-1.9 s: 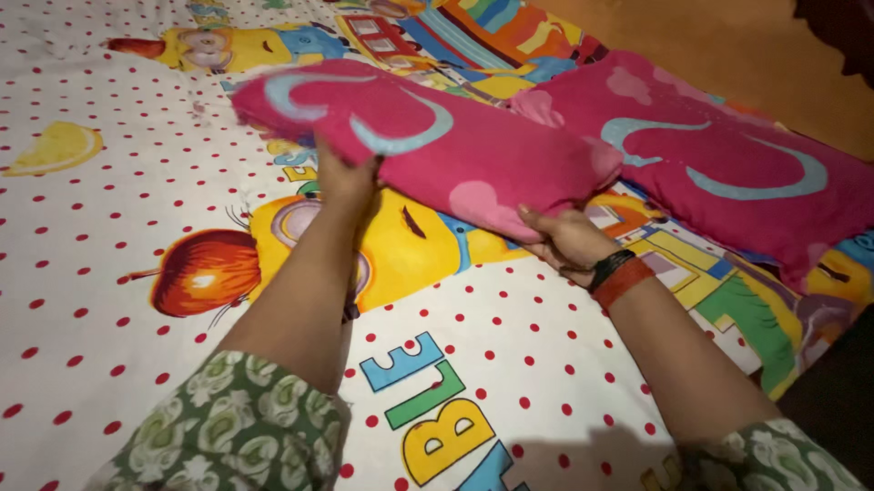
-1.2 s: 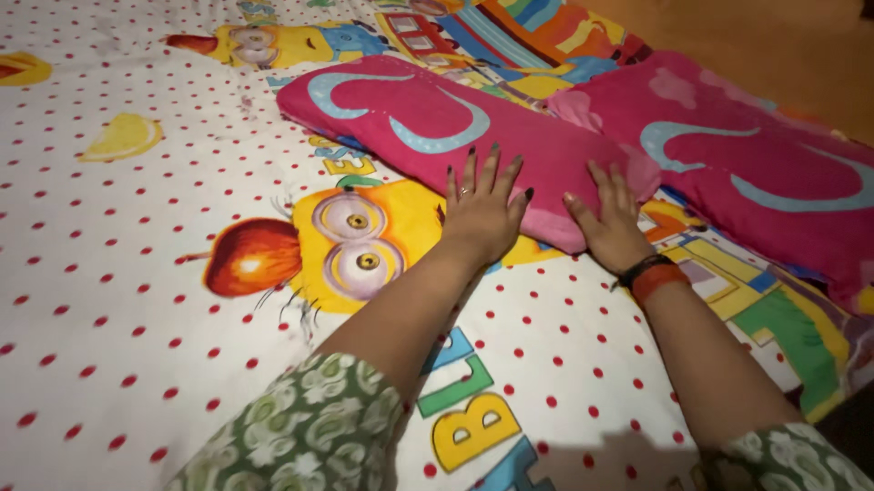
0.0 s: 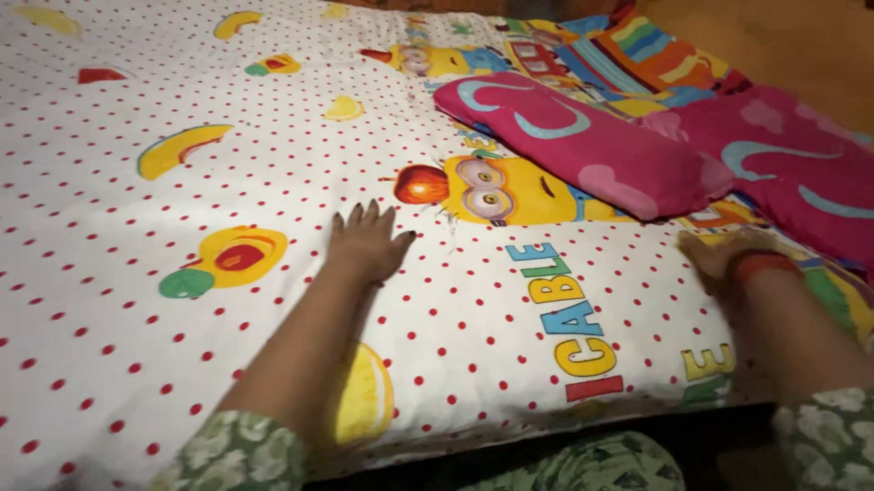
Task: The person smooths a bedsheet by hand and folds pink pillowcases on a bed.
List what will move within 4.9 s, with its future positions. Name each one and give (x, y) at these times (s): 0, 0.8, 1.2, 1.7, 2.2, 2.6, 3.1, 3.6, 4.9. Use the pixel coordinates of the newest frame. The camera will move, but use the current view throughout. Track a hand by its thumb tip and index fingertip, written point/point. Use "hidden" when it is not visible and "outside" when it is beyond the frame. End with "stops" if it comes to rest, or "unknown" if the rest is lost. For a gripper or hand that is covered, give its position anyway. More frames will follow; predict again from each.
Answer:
left hand: (411, 236)/(389, 204) (254, 209)/(212, 184) (236, 212)/(211, 185) (221, 212)/(203, 186) (240, 217)/(215, 190) (247, 225)/(228, 200) (140, 194)/(105, 167) (285, 211)/(251, 183) (119, 239)/(53, 216)
right hand: (681, 241)/(710, 264) (437, 186)/(450, 181) (346, 184)/(332, 161) (310, 226)/(295, 202) (354, 177)/(378, 151) (297, 192)/(327, 163) (296, 192)/(326, 162) (296, 196)/(327, 165) (294, 200)/(320, 170)

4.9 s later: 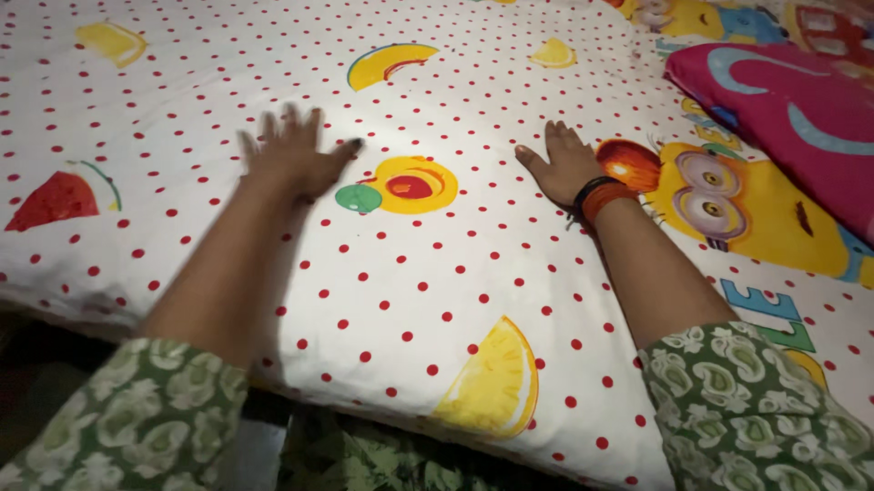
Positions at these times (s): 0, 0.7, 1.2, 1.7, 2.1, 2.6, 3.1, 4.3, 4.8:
left hand: (360, 147)/(316, 110) (371, 157)/(351, 139) (367, 160)/(350, 161) (365, 162)/(351, 159) (369, 165)/(355, 161) (371, 165)/(362, 153) (370, 164)/(361, 150) (220, 150)/(177, 125) (418, 194)/(385, 148)
right hand: (519, 152)/(553, 124) (427, 183)/(440, 145) (510, 156)/(546, 125) (495, 161)/(519, 134) (403, 207)/(413, 151) (532, 164)/(554, 133) (450, 180)/(474, 141) (425, 187)/(444, 148) (428, 189)/(440, 150)

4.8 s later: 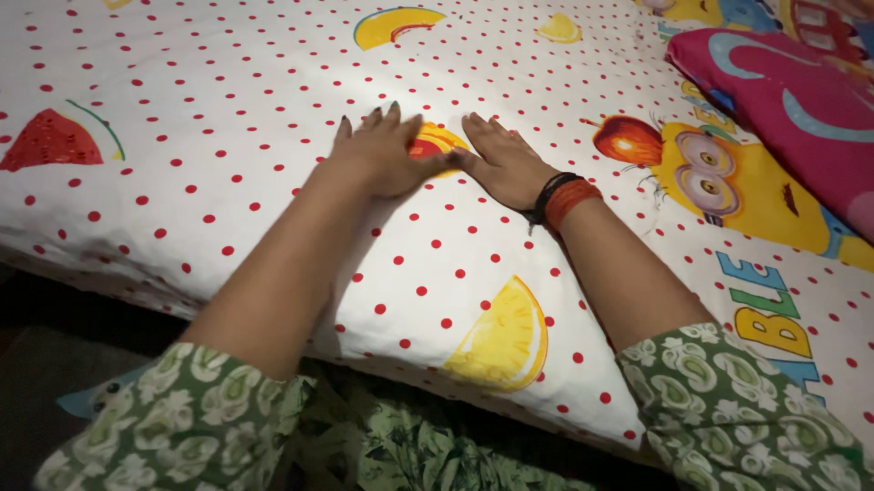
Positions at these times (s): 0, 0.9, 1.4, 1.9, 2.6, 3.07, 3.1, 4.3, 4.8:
left hand: (445, 162)/(410, 115) (484, 147)/(451, 103) (388, 103)/(352, 66) (399, 33)/(354, 19) (453, 102)/(434, 70) (312, 68)/(272, 42) (329, 71)/(292, 44) (338, 98)/(290, 69) outside/(287, 1)
right hand: (456, 157)/(466, 118) (474, 159)/(478, 129) (504, 150)/(525, 114) (482, 78)/(551, 76) (465, 70)/(478, 48) (462, 78)/(474, 59) (462, 79)/(474, 59) (410, 87)/(426, 61) (344, 135)/(314, 100)

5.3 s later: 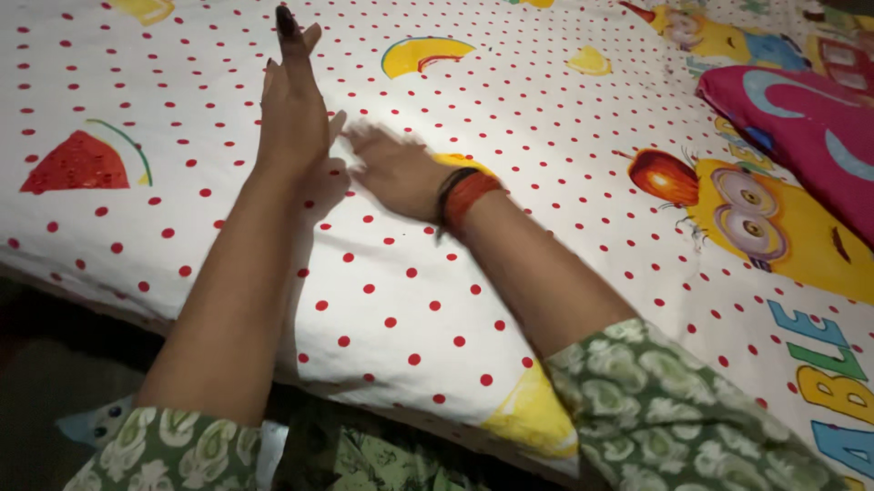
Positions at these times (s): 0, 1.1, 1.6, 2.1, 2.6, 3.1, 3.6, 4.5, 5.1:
left hand: (284, 37)/(312, 34) (324, 52)/(312, 52) (323, 76)/(277, 44) (301, 50)/(272, 22) (427, 160)/(442, 142) (159, 83)/(101, 62) (404, 104)/(372, 75) (509, 138)/(514, 126) (367, 50)/(330, 27)
right hand: (351, 182)/(351, 138) (512, 121)/(532, 110) (419, 129)/(407, 120) (324, 183)/(333, 155) (455, 131)/(480, 112) (453, 135)/(480, 117) (460, 137)/(484, 118) (475, 144)/(488, 133) (465, 150)/(498, 119)

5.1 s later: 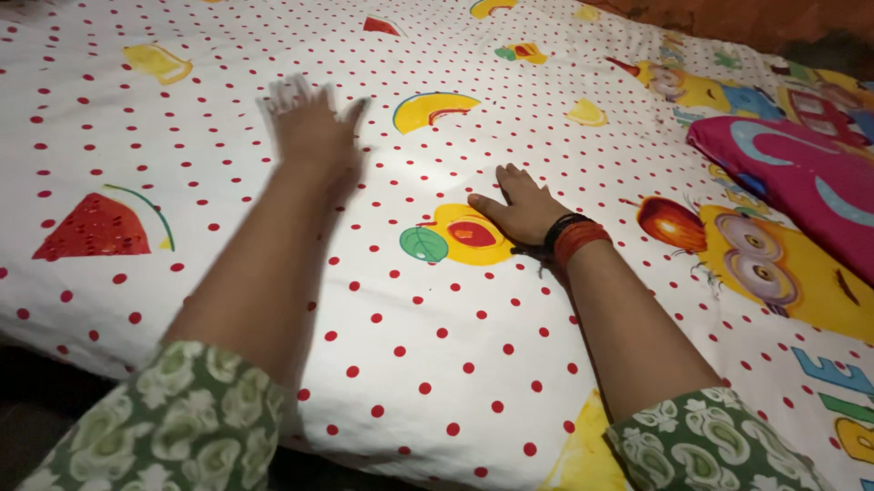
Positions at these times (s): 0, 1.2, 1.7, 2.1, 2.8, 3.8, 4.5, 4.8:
left hand: (372, 106)/(333, 84) (472, 210)/(461, 163) (404, 166)/(340, 130) (344, 155)/(331, 118) (358, 78)/(357, 57) (295, 50)/(270, 49) (286, 55)/(249, 31) (322, 58)/(285, 45)
right hand: (473, 203)/(501, 171) (508, 196)/(545, 169) (507, 198)/(539, 170) (506, 194)/(537, 167) (408, 207)/(390, 191) (506, 113)/(517, 107) (274, 138)/(253, 124) (534, 113)/(549, 112)

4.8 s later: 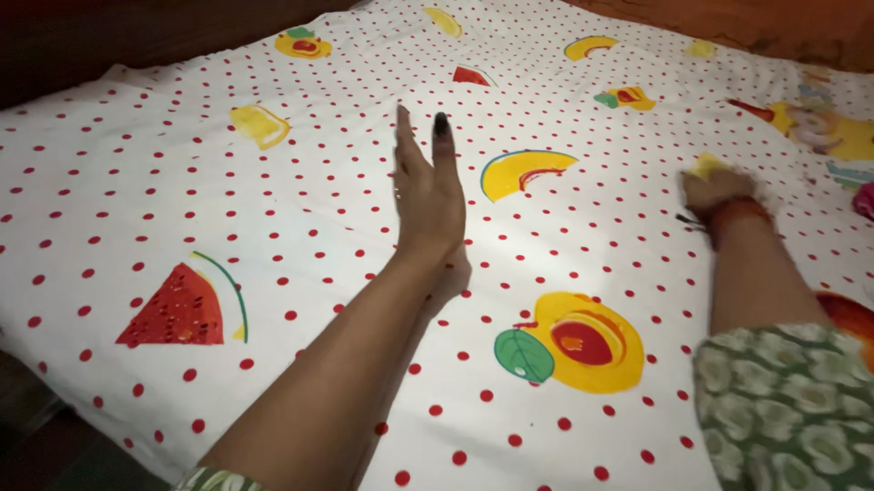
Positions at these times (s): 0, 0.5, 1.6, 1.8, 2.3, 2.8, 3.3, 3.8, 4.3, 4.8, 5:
left hand: (440, 127)/(399, 107) (483, 125)/(437, 104) (751, 319)/(674, 246) (777, 319)/(699, 250) outside outside outside outside outside unknown
right hand: (679, 164)/(698, 162) (429, 218)/(415, 182) (778, 369)/(789, 302) outside outside unknown

